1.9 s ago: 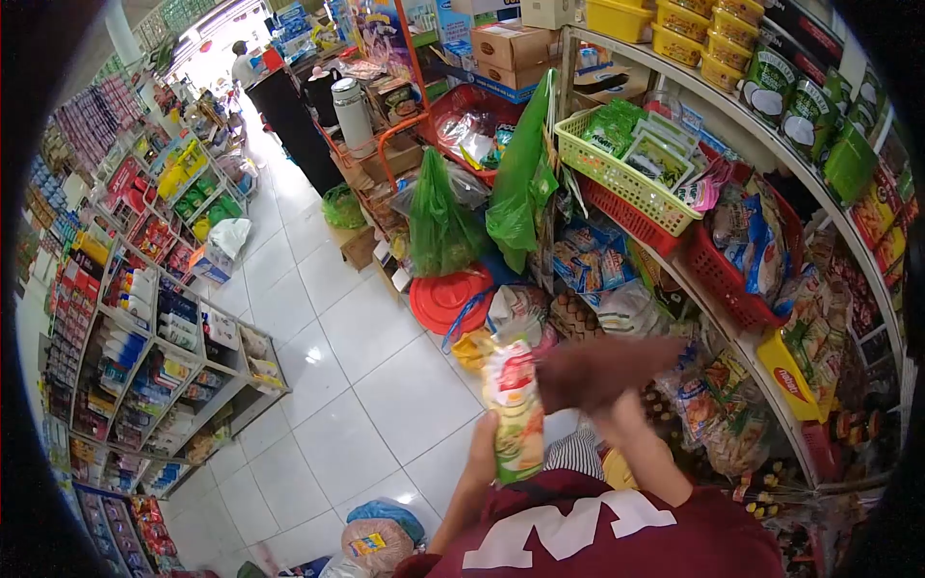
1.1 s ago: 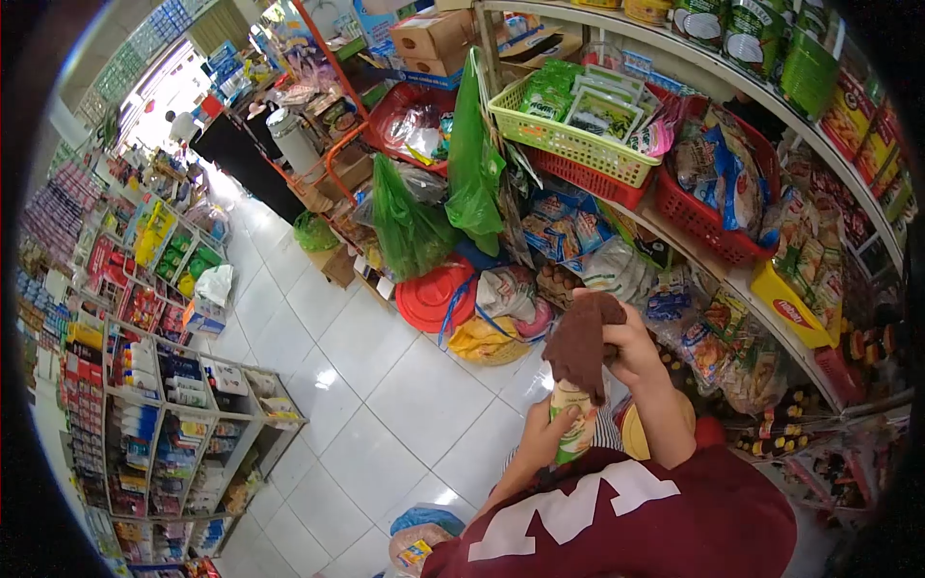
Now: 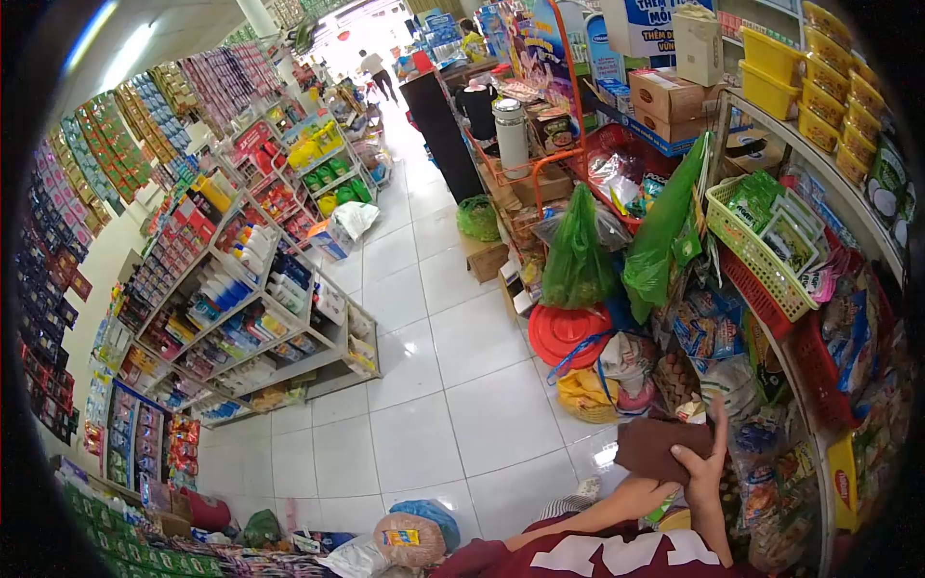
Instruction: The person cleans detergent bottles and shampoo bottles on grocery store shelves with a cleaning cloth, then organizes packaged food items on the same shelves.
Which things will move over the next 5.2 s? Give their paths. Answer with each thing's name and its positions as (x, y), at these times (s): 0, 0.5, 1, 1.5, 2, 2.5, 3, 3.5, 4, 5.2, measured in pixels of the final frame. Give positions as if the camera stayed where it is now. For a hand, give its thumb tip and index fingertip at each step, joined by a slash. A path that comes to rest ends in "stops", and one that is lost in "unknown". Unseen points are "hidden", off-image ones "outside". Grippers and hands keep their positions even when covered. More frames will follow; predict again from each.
brown cleaning cloth: (658, 448) (668, 446) (706, 418) (652, 476) (652, 479) (723, 523) (772, 524) (792, 523) (775, 536) (796, 506)
green and cream mayonnaise packet: (679, 455) (674, 470) (677, 461) (680, 439) (676, 435) (728, 490) (786, 487) (804, 488) (798, 521) (757, 349)
left hand: (677, 484)/(681, 460) (672, 489)/(671, 463) (676, 475)/(675, 461) (624, 476)/(651, 486) (663, 474)/(678, 462) (751, 456)/(765, 432) (829, 485)/(829, 479) (856, 486)/(848, 479) (837, 512)/(845, 495) (841, 377)/(833, 346)
right hand: (679, 454)/(705, 401) (695, 432)/(694, 413) (734, 405)/(726, 398) (680, 484)/(665, 450) (671, 468)/(678, 432) (730, 508)/(745, 490) (788, 518)/(789, 495) (790, 520)/(811, 500) (791, 516)/(800, 505) (809, 502)/(807, 497)

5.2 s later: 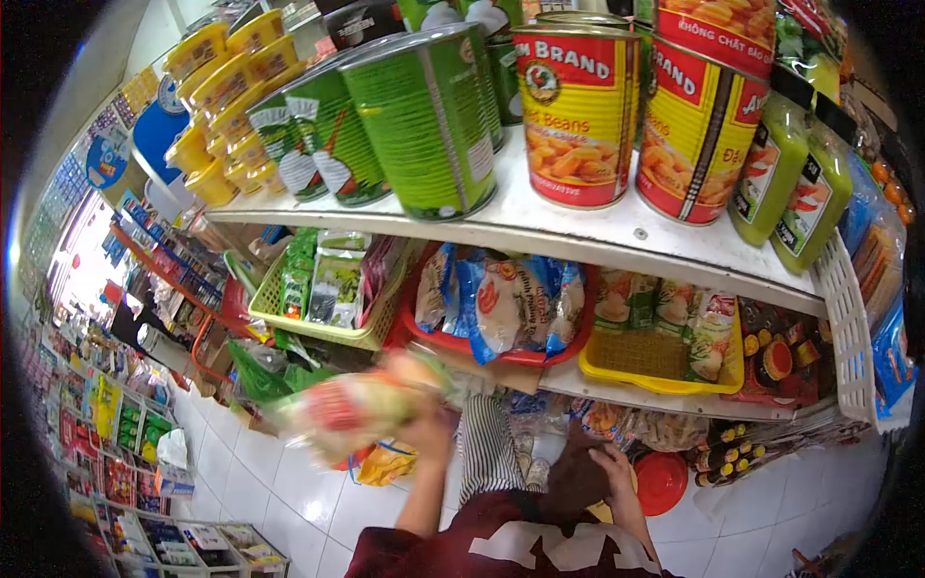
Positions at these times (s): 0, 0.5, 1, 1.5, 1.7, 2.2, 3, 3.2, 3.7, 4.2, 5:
brown cleaning cloth: (577, 470) (567, 457) (544, 453) (550, 503) (554, 503) (567, 491) (599, 449) (618, 428) (648, 420) (619, 437) (600, 455)
green and cream mayonnaise packet: (361, 405) (351, 280) (346, 255) stops
green and cream mayonnaise packet: (643, 302) (643, 302) (643, 302) (646, 285) (649, 308) (546, 433) (582, 454) (587, 456) (570, 457) (587, 454) (578, 482)
left hand: (429, 384)/(385, 369) (398, 335)/(380, 319) (537, 449)/(536, 425) (561, 484)/(563, 445) (562, 481)/(570, 449) (557, 467)/(552, 439) (588, 479)/(576, 446) (588, 489)/(577, 454) (562, 482)/(554, 461) (581, 483)/(578, 451) (577, 495)/(577, 462)
right hand: (594, 453)/(589, 446) (601, 437)/(582, 434) (651, 335)/(652, 336) (641, 314)/(656, 308) (657, 321)/(667, 320) (572, 483)/(582, 467) (579, 465)/(615, 436) (598, 439)/(631, 406) (673, 410)/(668, 397) (613, 437)/(625, 417) (606, 446)/(636, 417)

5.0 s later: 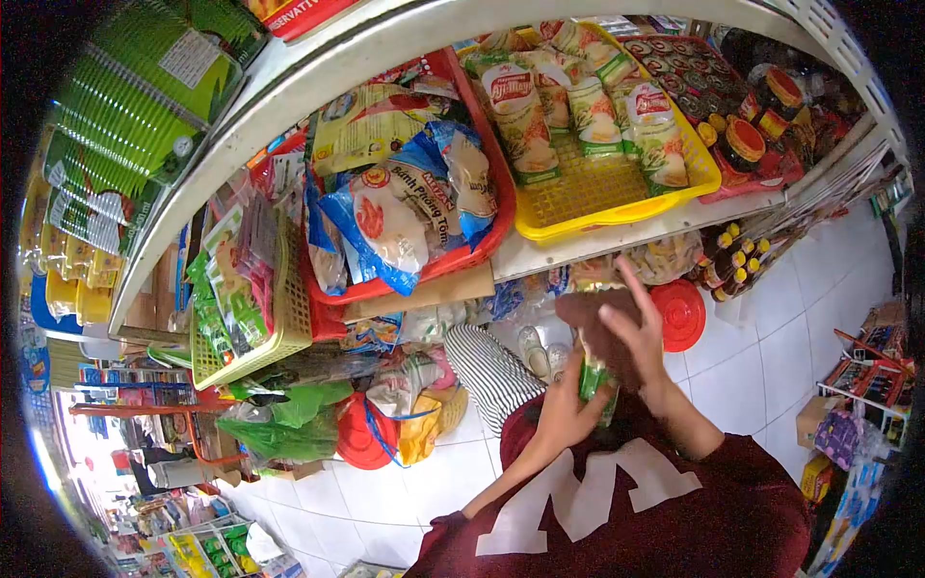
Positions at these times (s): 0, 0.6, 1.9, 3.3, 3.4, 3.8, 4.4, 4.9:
brown cleaning cloth: (603, 327) (614, 385) (603, 312) (594, 352) (610, 265) (619, 171) (607, 160) (651, 161)
green and cream mayonnaise packet: (596, 368) (578, 360) (604, 359) (228, 282) (228, 277) (227, 283) (234, 274) (219, 286)
green and cream mayonnaise packet: (594, 116) (594, 116) (594, 116) (594, 116) (594, 116) (594, 116) (607, 87) (665, 110)
left hand: (602, 383)/(582, 346) (553, 374)/(596, 383) (581, 370)/(583, 370) (234, 322)/(217, 320) (236, 323)/(218, 321) (238, 329)/(218, 326) (240, 328)/(220, 325) (228, 335)/(187, 319)
right hand: (604, 314)/(621, 263) (601, 389)/(593, 365) (609, 316)/(618, 275) (581, 319)/(583, 315) (603, 224)/(612, 226) (592, 139)/(605, 135) (589, 128)/(601, 117) (631, 114)/(615, 100)

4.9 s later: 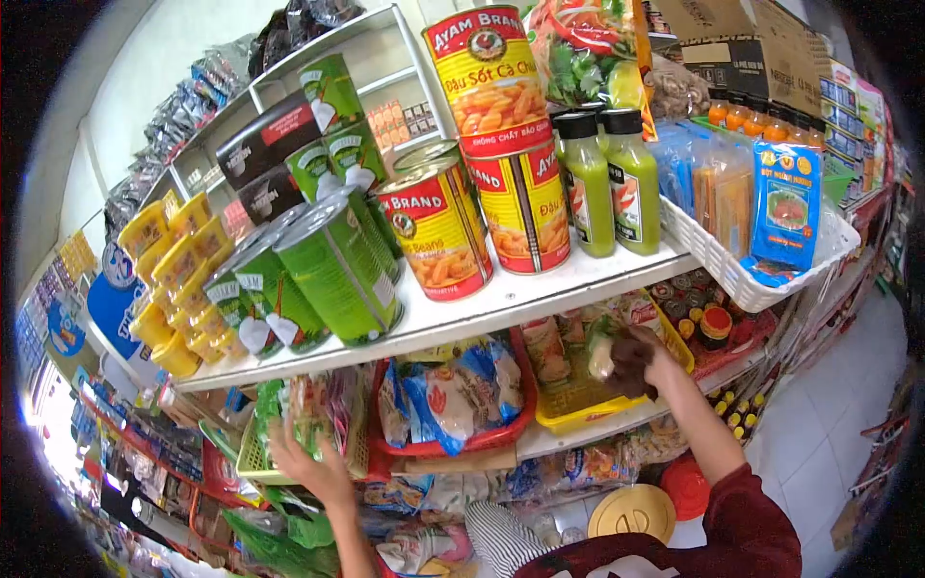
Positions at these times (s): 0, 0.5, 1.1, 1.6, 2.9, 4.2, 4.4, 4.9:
brown cleaning cloth: (630, 363) (621, 484) (648, 414) (544, 500) (561, 479) (575, 477) (595, 466) (662, 396)
green and cream mayonnaise packet: (601, 347) (546, 457) (530, 476) (510, 480) (502, 540) (550, 549) (527, 555) (514, 538)
left hand: (321, 442)/(295, 419) (555, 489)/(576, 471) (554, 506)/(575, 491) (565, 509)/(573, 475) (548, 496)/(576, 507) (597, 504)/(619, 500) (584, 501)/(611, 512) (589, 518)/(573, 488)
right hand: (613, 333)/(608, 322) (619, 472)/(607, 434) (657, 418)/(643, 403) (561, 498)/(585, 437) (598, 457)/(586, 451) (587, 448)/(574, 405) (613, 431)/(591, 408) (646, 409)/(658, 387)

